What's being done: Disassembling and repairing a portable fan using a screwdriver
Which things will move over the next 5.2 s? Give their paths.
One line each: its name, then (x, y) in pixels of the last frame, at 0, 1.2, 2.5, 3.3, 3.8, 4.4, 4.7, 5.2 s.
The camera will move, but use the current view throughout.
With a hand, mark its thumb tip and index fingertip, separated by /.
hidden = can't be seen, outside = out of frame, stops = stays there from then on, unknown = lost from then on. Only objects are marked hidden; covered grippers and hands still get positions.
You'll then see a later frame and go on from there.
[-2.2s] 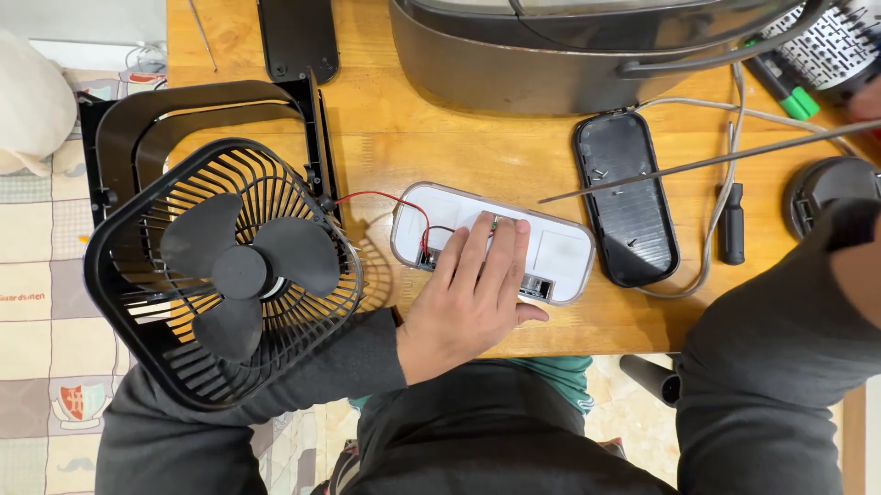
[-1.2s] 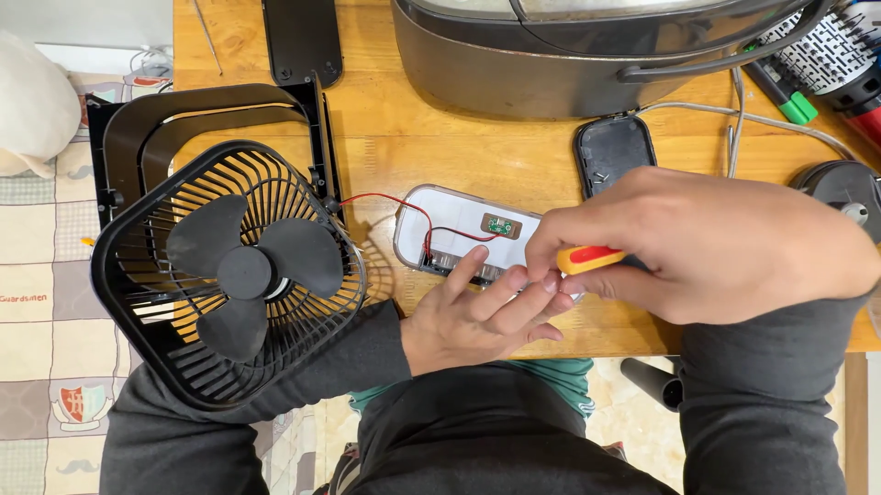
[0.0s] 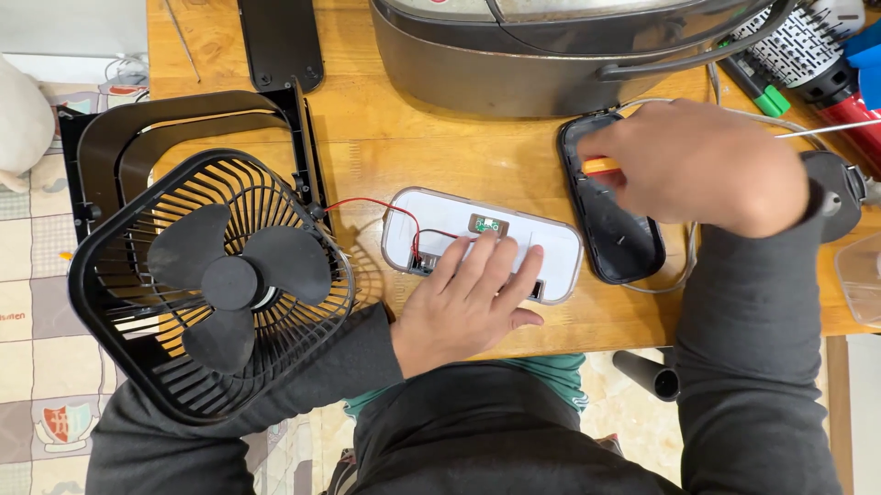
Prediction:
long screwdriver with yellow and red handle: (617, 165) (729, 209) (601, 180) (595, 188) (583, 184) (586, 189) (595, 183) (599, 172)
left hand: (551, 321)/(535, 251) (544, 301)/(515, 247) (532, 279)/(532, 247) (521, 270)/(530, 246) stops
right hand: (627, 178)/(618, 184) (841, 301)/(816, 270) (587, 188)/(589, 144) (567, 190)/(599, 137) (595, 177)/(630, 129) (577, 162)/(613, 121) (578, 172)/(618, 131) (567, 168)/(610, 129)

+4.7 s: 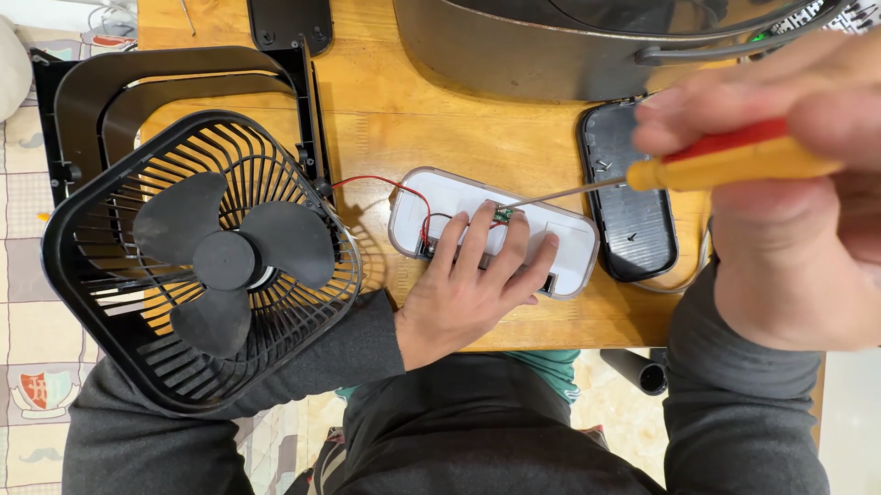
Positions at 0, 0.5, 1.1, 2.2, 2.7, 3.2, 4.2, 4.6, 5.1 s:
long screwdriver with yellow and red handle: (644, 176) (649, 163) (647, 154) (623, 169) (631, 155) (633, 147) (710, 146) (749, 153) (586, 159)
left hand: (533, 261)/(549, 238) (533, 258)/(548, 238) (535, 261)/(548, 237) (537, 264)/(550, 239) (536, 263)/(549, 239) (533, 262)/(549, 238) (533, 261)/(550, 239) (530, 265)/(551, 239) (558, 290)/(584, 262)
right hand: (626, 163)/(678, 119) (613, 157)/(668, 116) (607, 154)/(664, 114) (549, 209)/(609, 174) (578, 174)/(584, 172) (550, 175)/(563, 172) (603, 172)/(586, 172) (657, 156)/(637, 153) (581, 240)/(616, 199)

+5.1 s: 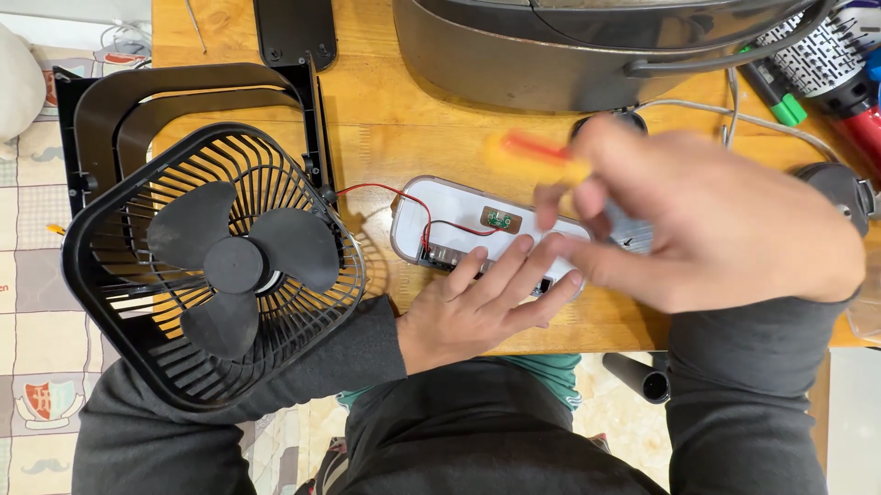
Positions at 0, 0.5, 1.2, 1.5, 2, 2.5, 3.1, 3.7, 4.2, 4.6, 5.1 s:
long screwdriver with yellow and red handle: (575, 169) (530, 183) (519, 203) (508, 209) (513, 207) (602, 140) (631, 139) (678, 113) (655, 121) (638, 129) (635, 129)
left hand: (553, 296)/(577, 268) (553, 295)/(570, 266) (551, 302)/(538, 268) (549, 306)/(534, 265) (552, 298)/(567, 254) (558, 308)/(583, 270) (558, 317)/(581, 286) (559, 314)/(567, 295) (506, 256)/(518, 225) (485, 239)/(513, 225) (482, 249)/(509, 231)
right hand: (572, 246)/(604, 207) (544, 253)/(564, 219) (551, 259)/(557, 236) (553, 267)/(544, 237) (559, 267)/(548, 234) (629, 191)/(641, 177) (641, 170)/(657, 170) (626, 146)/(688, 149) (610, 145)/(667, 153) (600, 151)/(656, 155) (598, 152)/(653, 155)

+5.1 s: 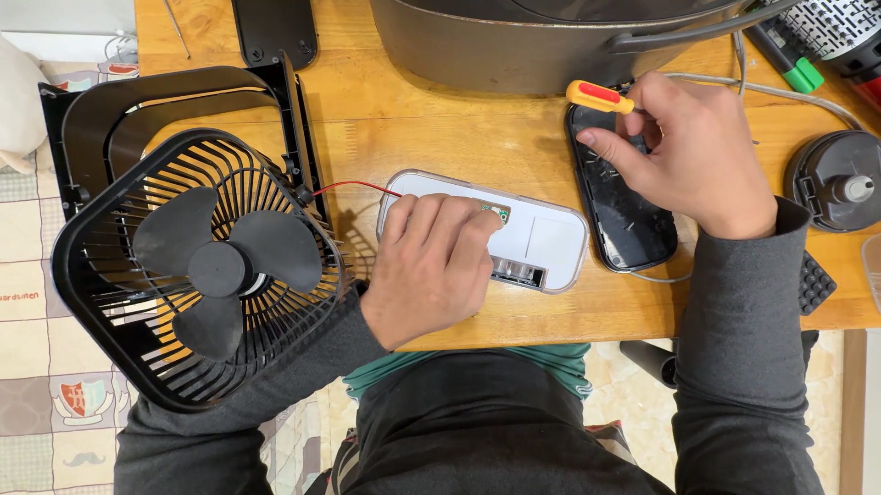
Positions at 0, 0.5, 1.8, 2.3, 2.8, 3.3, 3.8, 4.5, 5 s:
long screwdriver with yellow and red handle: (628, 106) (626, 107) (630, 105) (639, 102) (648, 102) (620, 141) (617, 141) (622, 134) (619, 133)
left hand: (466, 240)/(491, 221) (475, 245)/(492, 220) (544, 288)/(541, 257) (542, 296)/(529, 236) (539, 298)/(518, 226) (543, 304)/(539, 251) (559, 325)/(554, 309) (542, 304)/(513, 250) (533, 288)/(494, 233)
right hand: (590, 132)/(648, 133) (588, 134)/(646, 133) (587, 127)/(648, 136) (607, 126)/(659, 132) (625, 131)/(669, 133) (622, 175)/(650, 159) (616, 167)/(650, 160) (622, 160)/(655, 155) (616, 163)/(648, 154)

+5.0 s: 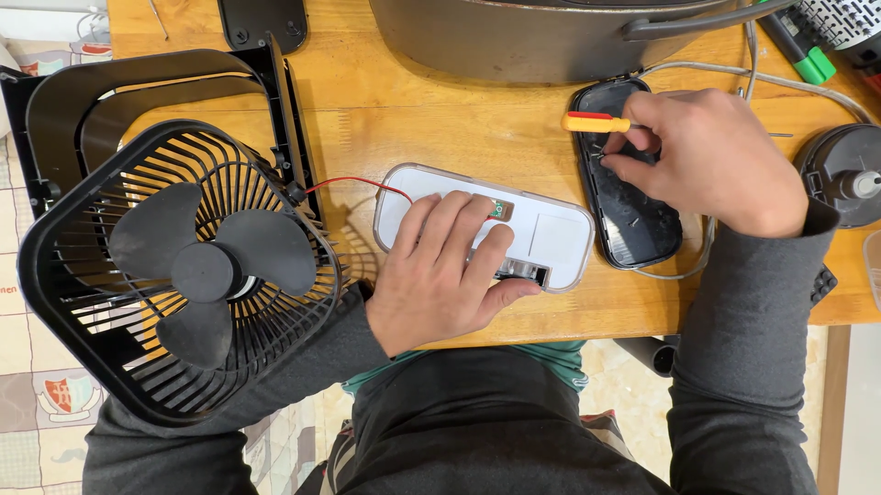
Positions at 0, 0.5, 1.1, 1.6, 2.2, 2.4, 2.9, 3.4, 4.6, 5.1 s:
long screwdriver with yellow and red handle: (625, 125) (622, 124) (621, 123) (617, 124) (638, 217) (584, 293) (583, 285) (584, 280) (770, 189) (728, 225)
tiny metal screw: hidden hidden hidden hidden hidden hidden hidden (524, 288) hidden (482, 258)
left hand: (539, 292)/(497, 233) (540, 294)/(498, 236) (549, 322)/(517, 278) (553, 373)/(542, 363) (519, 299)/(527, 299) (526, 308)/(537, 303) (529, 307)/(529, 308) (518, 293)/(525, 299) (464, 252)/(481, 282) (456, 251)/(472, 278)
right hand: (621, 156)/(655, 147) (610, 159)/(654, 146) (616, 151)/(651, 144) (618, 149)/(647, 145) (576, 235)/(647, 231) (546, 304)/(602, 285) (546, 301)/(600, 277) (538, 296)/(599, 274) (859, 216)/(830, 198) outside/(847, 186)

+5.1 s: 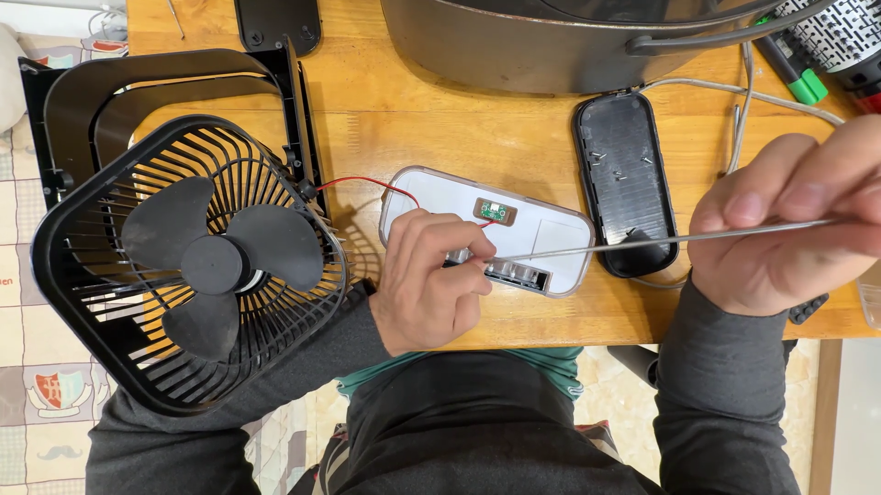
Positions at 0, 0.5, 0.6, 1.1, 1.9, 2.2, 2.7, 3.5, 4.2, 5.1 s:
long screwdriver with yellow and red handle: (730, 234) (723, 227) (723, 226) (724, 224) (725, 225) (725, 228) (719, 237) (719, 245) (718, 248) (726, 215)
tiny metal screw: (490, 260) (487, 258) (487, 257) (483, 255) (483, 259) (480, 257) (475, 258) (479, 256) (465, 254) (509, 214)
left hand: (464, 253)/(480, 279) (463, 256)/(471, 285) (464, 255)/(472, 285) (462, 254)/(466, 286) (462, 256)/(464, 285) (462, 256)/(463, 280) (456, 259)/(461, 279) (467, 252)/(471, 284) (487, 256)/(479, 281) (521, 251)/(497, 247)
right hand: outside/(843, 198) (876, 229)/(844, 196) (876, 227)/(844, 197) (877, 227)/(844, 192) (873, 224)/(844, 195) (872, 227)/(841, 200) (845, 242)/(830, 217) (805, 259)/(817, 228) (751, 264)/(777, 238) (743, 225)/(761, 198)

